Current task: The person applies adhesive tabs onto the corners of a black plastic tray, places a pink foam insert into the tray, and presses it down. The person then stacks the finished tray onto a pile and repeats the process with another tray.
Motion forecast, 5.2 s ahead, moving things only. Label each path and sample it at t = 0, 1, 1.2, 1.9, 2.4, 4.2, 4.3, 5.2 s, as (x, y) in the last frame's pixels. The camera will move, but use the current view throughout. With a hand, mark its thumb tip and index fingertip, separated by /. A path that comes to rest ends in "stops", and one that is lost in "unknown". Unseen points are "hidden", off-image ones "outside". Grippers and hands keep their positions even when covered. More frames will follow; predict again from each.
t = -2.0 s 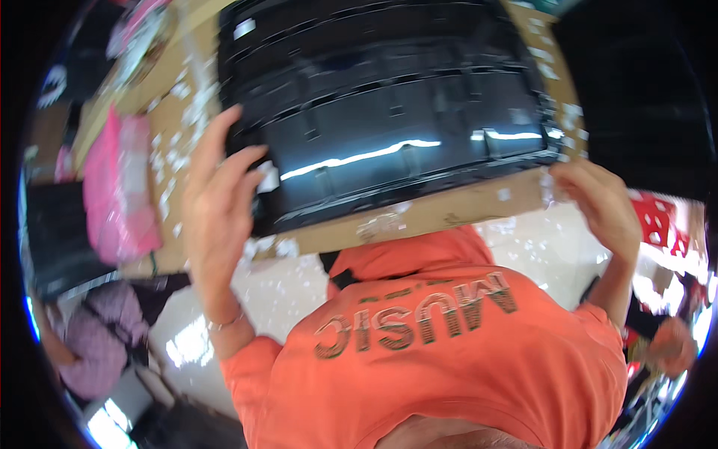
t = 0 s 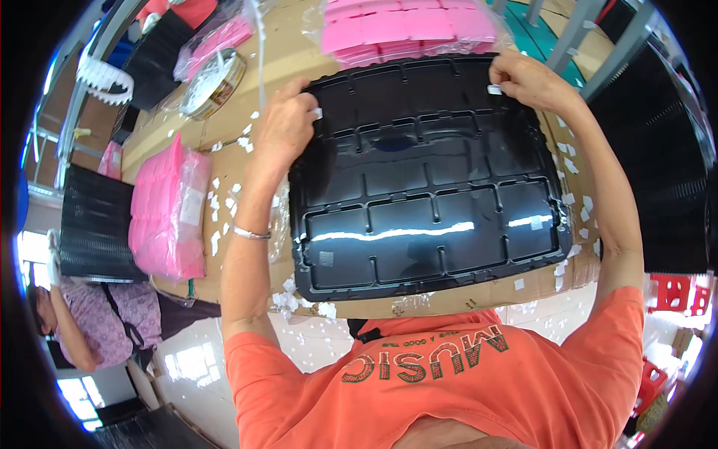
small white tab backing: (495, 90) (494, 89) (494, 90) (492, 90) (492, 89) (518, 78) (520, 79) hidden
right hand: (509, 80)/(501, 75) (498, 77)/(503, 75) (498, 80)/(504, 78) (497, 78)/(502, 78) (497, 81)/(503, 80) (525, 83)/(520, 72) (527, 84)/(522, 74) (534, 99)/(530, 91)

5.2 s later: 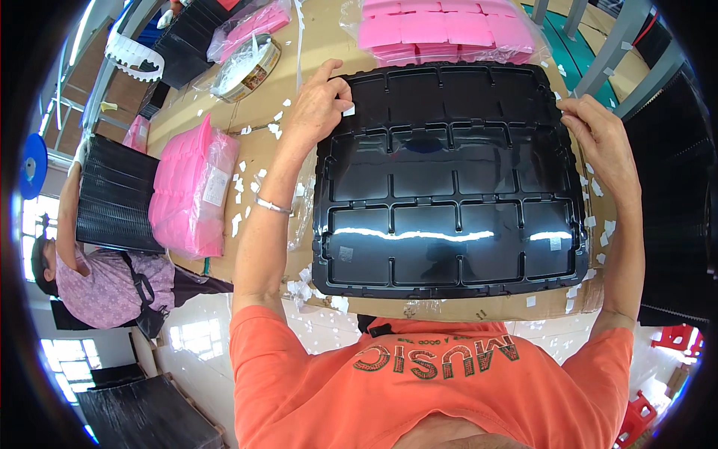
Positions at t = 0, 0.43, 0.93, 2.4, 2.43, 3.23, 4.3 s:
pink foam insert sheet: hidden hidden (439, 17) (442, 28) (437, 32) (445, 154) (455, 167)
left hand: (345, 103)/(341, 100) (247, 143)/(241, 139) (384, 48)/(381, 30) (337, 72)/(353, 53) (334, 82)/(349, 62) (341, 247)/(347, 245) (346, 266)/(343, 253)
right hand: (568, 117)/(565, 108) (571, 87)/(569, 77) (498, 44)/(498, 26) (539, 57)/(535, 46) (542, 67)/(538, 55) (580, 218)/(571, 210) (580, 247)/(575, 238)

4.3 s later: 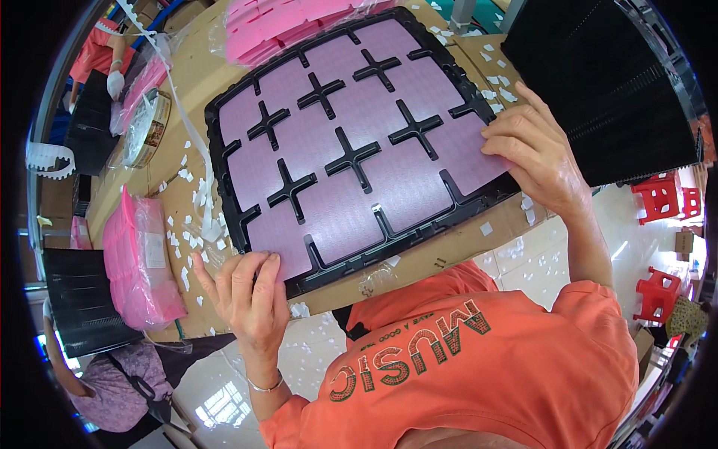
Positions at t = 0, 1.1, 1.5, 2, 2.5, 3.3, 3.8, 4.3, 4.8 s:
left hand: (282, 273)/(272, 262) (327, 293)/(282, 270) (255, 202)/(228, 180) (256, 145)/(237, 129) (226, 155)/(203, 138) (230, 229)/(214, 226) (229, 233)/(213, 230) (149, 221)/(117, 220) (55, 169)/(40, 146)
right hand: (510, 154)/(498, 146) (510, 159)/(503, 149) (469, 71)/(452, 43) (415, 71)/(408, 43) outside outside outside outside outside

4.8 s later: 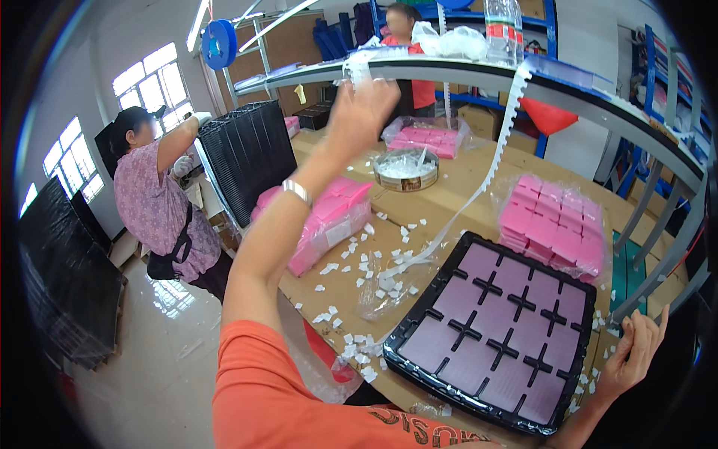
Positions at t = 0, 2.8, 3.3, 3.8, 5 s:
white adhesive tab strip: (501, 146) (501, 146) (501, 146) (501, 146) (493, 190)
left hand: (369, 115)/(382, 91) (530, 257)/(559, 216) (554, 322)/(562, 322) (392, 254)/(397, 244) (479, 207)/(473, 202)

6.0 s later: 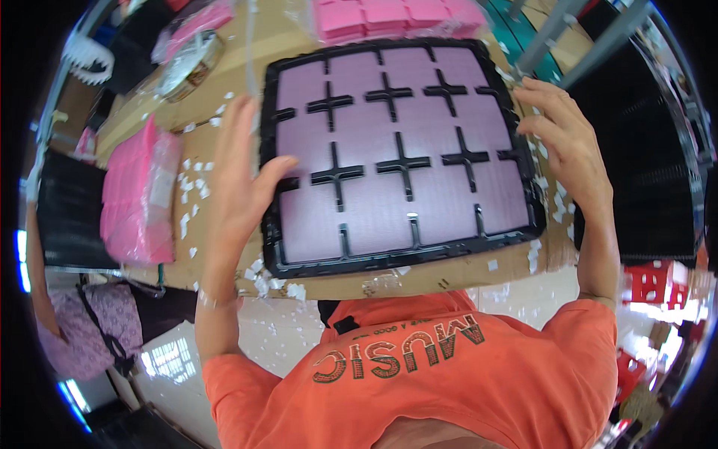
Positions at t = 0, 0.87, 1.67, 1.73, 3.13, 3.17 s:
left hand: (288, 153)/(262, 104) (272, 178)/(264, 151) (301, 94)/(288, 74) (301, 95)/(288, 74) unknown
right hand: (542, 133)/(530, 123) (530, 159)/(537, 121) (474, 86)/(477, 64) (474, 84)/(476, 63) unknown

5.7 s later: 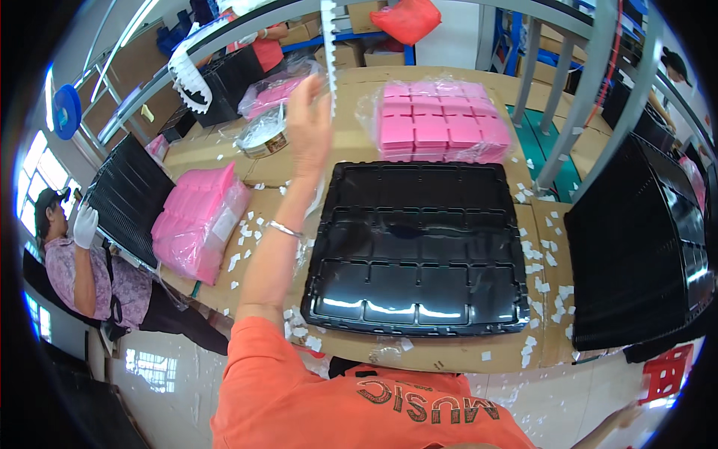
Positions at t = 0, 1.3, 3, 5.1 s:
white adhesive tab strip: (331, 79) (265, 131) (301, 49) (324, 146)
left hand: (332, 107)/(322, 90) (269, 144)/(274, 142) (238, 206)/(230, 211) (332, 159)/(332, 139)
right hand: (647, 384)/(643, 380) (424, 135)/(425, 123) (305, 132)/(298, 135) (350, 157)/(359, 164)

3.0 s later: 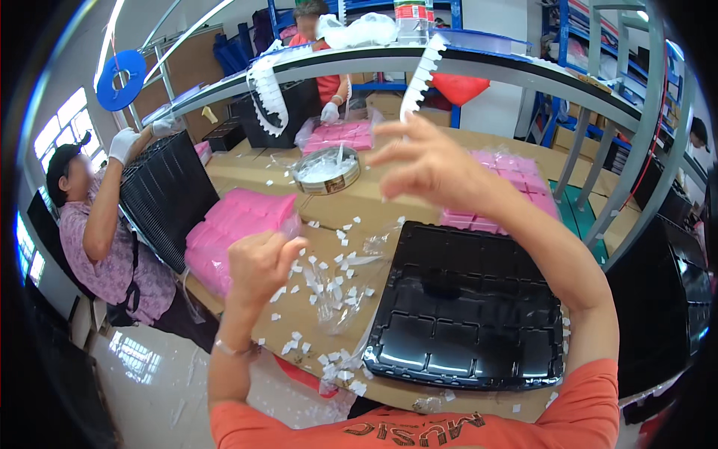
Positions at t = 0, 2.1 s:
white adhesive tab strip: (415, 95) (419, 206)
left hand: (294, 245)/(283, 249) (405, 214)/(413, 195)
right hand: (400, 185)/(393, 188) (425, 216)/(430, 224)

